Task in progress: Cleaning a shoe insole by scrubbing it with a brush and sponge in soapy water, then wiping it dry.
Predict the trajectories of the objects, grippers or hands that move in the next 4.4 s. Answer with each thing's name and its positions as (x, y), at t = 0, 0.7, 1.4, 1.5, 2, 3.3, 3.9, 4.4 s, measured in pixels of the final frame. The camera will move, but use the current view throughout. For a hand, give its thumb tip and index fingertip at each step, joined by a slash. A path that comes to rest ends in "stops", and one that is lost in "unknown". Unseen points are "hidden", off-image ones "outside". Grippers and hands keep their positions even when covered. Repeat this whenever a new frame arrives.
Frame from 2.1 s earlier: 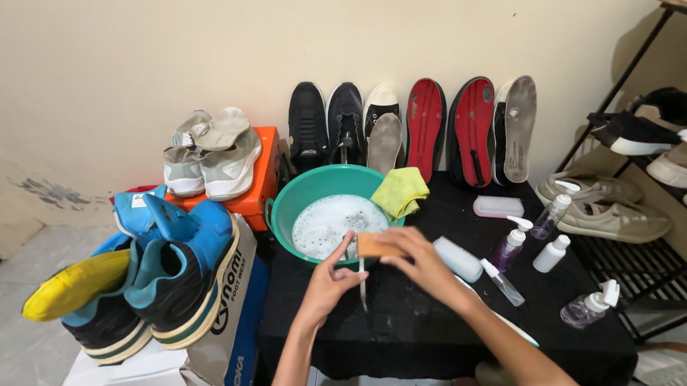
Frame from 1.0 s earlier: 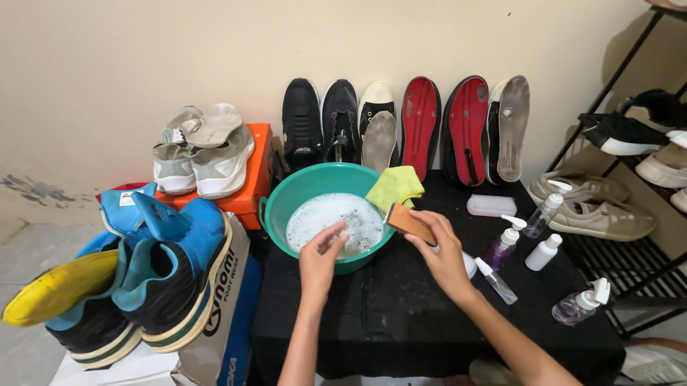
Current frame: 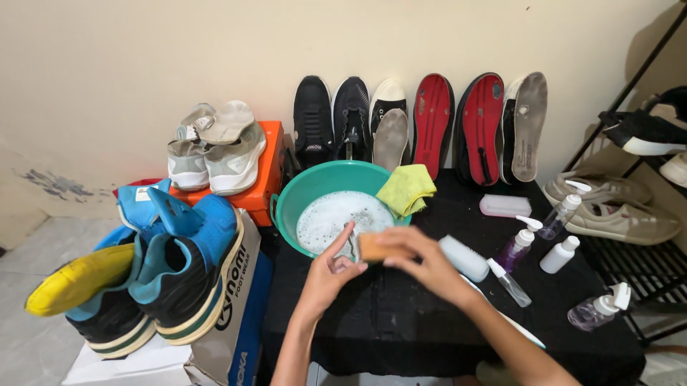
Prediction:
wooden scrub brush: (383, 248) (398, 228) (387, 238) (408, 219) (402, 230) (388, 228) (381, 228) (386, 222)
left hand: (367, 269)/(350, 224) (366, 273)/(358, 224) (367, 270)/(356, 222) (366, 257)/(342, 212) (355, 247)/(357, 232) (366, 267)/(346, 225) (364, 265)/(342, 224) (363, 263)/(340, 224)
right hand: (384, 263)/(379, 243) (397, 249)/(393, 224) (392, 253)/(386, 229) (407, 234)/(404, 210) (400, 242)/(396, 221) (390, 243)/(383, 227) (383, 241)/(375, 223) (390, 231)/(382, 215)

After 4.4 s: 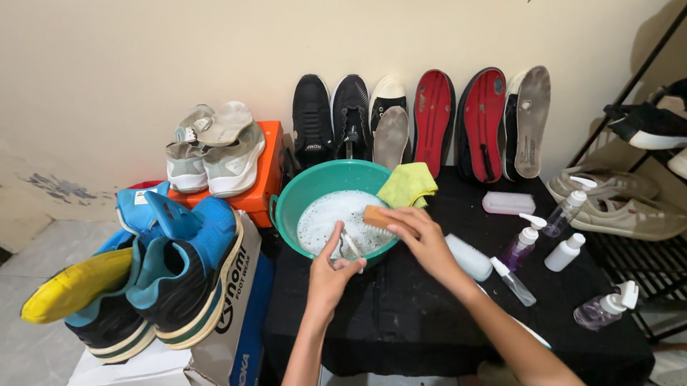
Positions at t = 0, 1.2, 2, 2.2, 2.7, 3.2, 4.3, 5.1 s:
wooden scrub brush: (386, 221) (377, 233) (376, 238) (385, 222) (388, 238) (391, 231) (371, 236) (371, 227)
grey-white shoelace: (347, 246) (346, 242) (348, 246) (354, 245) (357, 240) (361, 236) (339, 246) (341, 245)
left hand: (363, 262)/(340, 223) (366, 255)/(347, 214) (369, 261)/(344, 217) (370, 260)/(343, 216) (378, 261)/(345, 209) (368, 259)/(347, 228) (361, 261)/(337, 217) (362, 260)/(333, 220)
right hand: (390, 230)/(382, 214) (380, 245)/(372, 229) (382, 249)/(372, 235) (387, 235)/(380, 217) (399, 224)/(386, 231) (399, 214)/(385, 224) (375, 246)/(372, 223) (375, 234)/(374, 218)

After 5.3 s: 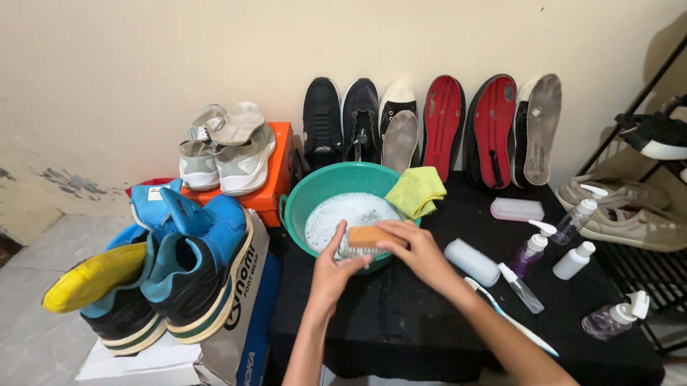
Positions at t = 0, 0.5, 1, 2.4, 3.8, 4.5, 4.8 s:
wooden scrub brush: (374, 239) (391, 223) (393, 224) (386, 223) (410, 222) (446, 243) (447, 287)
left hand: (372, 260)/(342, 222) (355, 238)/(340, 211) (363, 255)/(351, 223) (365, 261)/(343, 221) (351, 234)/(345, 216) (350, 239)/(338, 217) (360, 243)/(342, 214)
right hand: (379, 245)/(376, 226) (389, 233)/(396, 205) (396, 231)/(399, 206) (389, 236)/(391, 212) (411, 231)/(418, 204) (465, 223)/(443, 240) (447, 284)/(451, 289)

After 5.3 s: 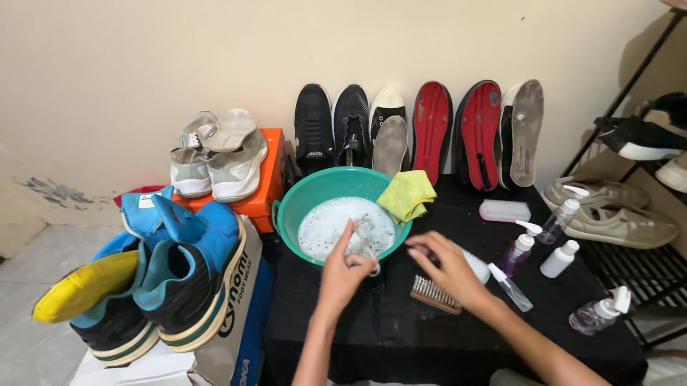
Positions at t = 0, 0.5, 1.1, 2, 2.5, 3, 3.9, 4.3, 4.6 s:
grey-white shoelace: (364, 249) (362, 240) (360, 239) (354, 249) (331, 233) (369, 247) (369, 253) (365, 249) (364, 250)
purple pump bottle: (516, 252) (516, 252) (516, 252) (516, 252) (512, 254) (486, 224) (426, 222) (518, 234) (513, 245)
left hand: (376, 262)/(349, 220) (370, 259)/(347, 218) (370, 260)/(358, 241) (367, 259)/(340, 219) (341, 234)/(312, 200) (384, 266)/(365, 219) (385, 275)/(366, 223) (385, 271)/(359, 219) (381, 264)/(352, 218)
right hand: (412, 255)/(407, 243) (366, 245)/(362, 244) (359, 212)/(356, 218) (394, 250)/(391, 224) (490, 245)/(508, 237) (468, 224)/(487, 200) (417, 222)/(427, 196) (510, 218)/(521, 215) (507, 229)/(529, 214)

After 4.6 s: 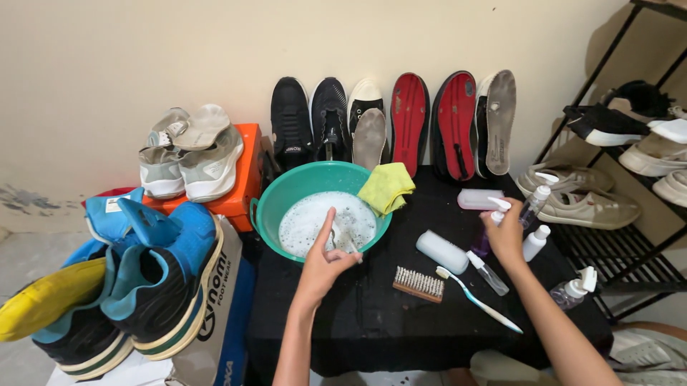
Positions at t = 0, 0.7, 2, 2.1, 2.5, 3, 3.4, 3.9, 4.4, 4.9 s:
wooden scrub brush: (419, 284) (419, 284) (351, 227) (339, 239) (346, 219) (349, 220) (347, 235) (343, 237) (344, 229) (341, 224)
grey-white shoelace: (343, 242) (338, 241) (331, 245) (322, 248) (328, 245) stops
left hand: (360, 255)/(330, 210) (354, 254)/(326, 211) (344, 270)/(316, 222) (343, 269)/(314, 219) (345, 275)/(318, 223) (345, 276)/(322, 225) (344, 276)/(320, 225) (344, 275)/(316, 224) stops
right hand: (484, 214)/(504, 199) (440, 248)/(441, 233) (344, 243)/(337, 220) (337, 256)/(332, 235) (344, 236)/(337, 216) (349, 235)/(345, 204) (345, 255)/(337, 219) (342, 257)/(334, 221) (342, 249)/(335, 213) (337, 244)/(333, 204)

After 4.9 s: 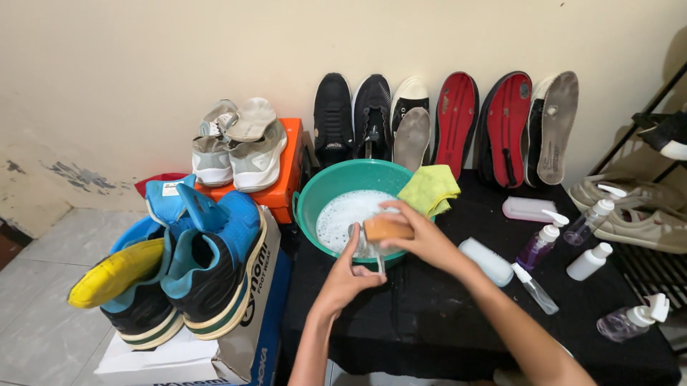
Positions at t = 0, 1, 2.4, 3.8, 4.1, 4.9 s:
wooden scrub brush: (388, 229) (419, 206) (403, 247) (398, 222) (388, 237) (402, 212)
grey-white shoelace: (369, 249) (365, 226) (374, 242) (371, 242) (366, 245) (365, 242)
left hand: (387, 281)/(357, 223) (373, 233)/(362, 210) (387, 263)/(373, 230) (384, 256)/(359, 210) (384, 259)/(358, 214) (380, 261)/(352, 213)
right hand: (380, 249)/(377, 207) (406, 218)/(422, 184) (388, 257)/(389, 255) (392, 238)/(388, 216) (388, 251)/(380, 234) (403, 202)/(392, 199)

